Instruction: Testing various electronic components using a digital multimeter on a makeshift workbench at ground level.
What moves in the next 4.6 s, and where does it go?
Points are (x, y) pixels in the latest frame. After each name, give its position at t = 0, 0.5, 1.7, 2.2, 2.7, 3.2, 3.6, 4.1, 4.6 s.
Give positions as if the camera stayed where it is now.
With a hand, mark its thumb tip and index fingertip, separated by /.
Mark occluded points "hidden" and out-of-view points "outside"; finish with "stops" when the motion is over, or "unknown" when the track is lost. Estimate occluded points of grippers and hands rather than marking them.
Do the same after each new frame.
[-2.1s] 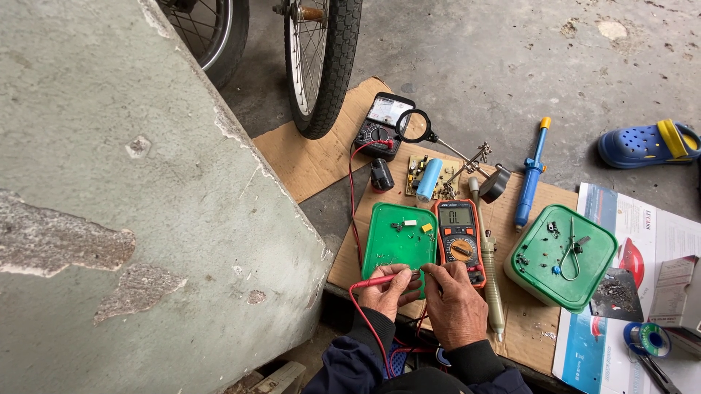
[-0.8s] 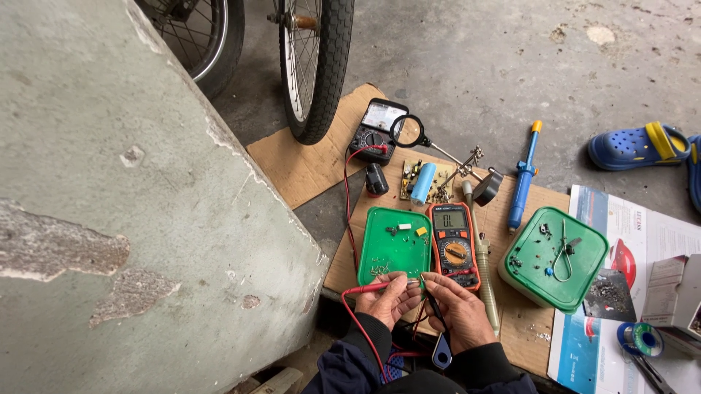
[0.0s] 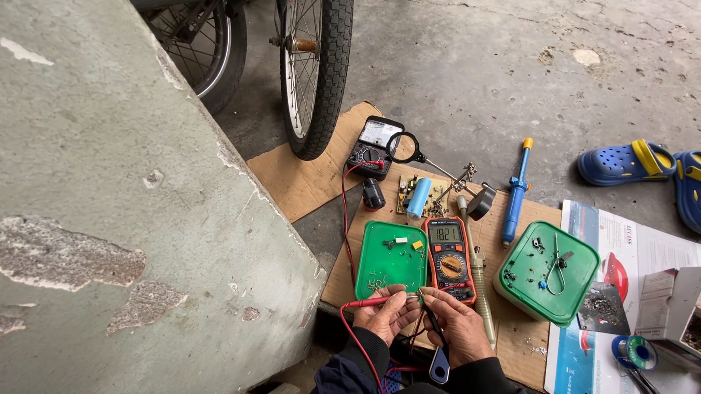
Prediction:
red multimeter probe: (368, 302) (368, 303) (356, 303) (348, 305) (351, 310) (352, 311) (357, 307) stops
black multimeter probe: (433, 318) (432, 318) (437, 278) (436, 290) hidden hidden hidden hidden hidden
left hand: (401, 294)/(403, 289) (402, 294)/(403, 288) (384, 287)/(389, 283) (369, 289)/(373, 284) (373, 295)/(377, 292) (374, 296)/(377, 294) (384, 293)/(386, 291) (382, 289)/(383, 285) (381, 287)/(382, 286)
right hand: (426, 299)/(420, 291) (425, 299)/(421, 291) (433, 264)/(426, 259) (430, 274)/(422, 269) (419, 299)/(415, 293) (416, 297)/(412, 293) (416, 295)/(413, 293) (406, 293)/(416, 285) (406, 287)/(415, 287)

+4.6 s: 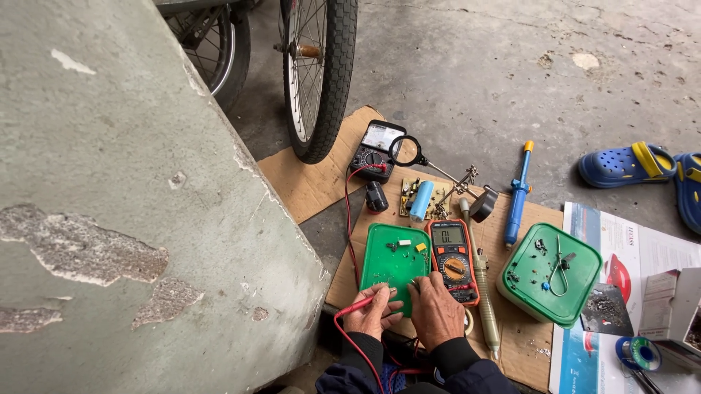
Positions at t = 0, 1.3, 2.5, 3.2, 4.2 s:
red multimeter probe: (359, 304) (376, 304) stops
left hand: (384, 288)/(386, 286) (405, 294)/(407, 289) stops
right hand: (409, 288)/(418, 288) (429, 293)/(427, 307) (427, 316)/(428, 306) stops

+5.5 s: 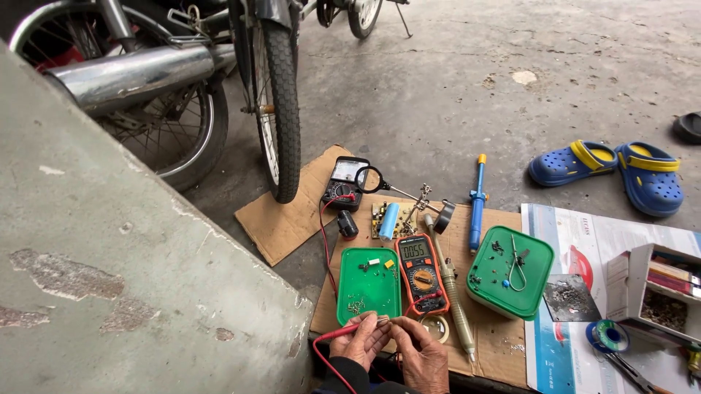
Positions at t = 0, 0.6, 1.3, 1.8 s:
red multimeter probe: (342, 331) (342, 330) (317, 369) (392, 341)
small resistor: (387, 321) (391, 322) (363, 302) hidden
left hand: (372, 314)/(374, 314) (375, 315)/(377, 313) (340, 349)/(345, 347) (391, 333)/(398, 325)
right hand: (394, 328)/(391, 322) (398, 331)/(393, 326) (371, 303)/(364, 302) (426, 317)/(410, 321)

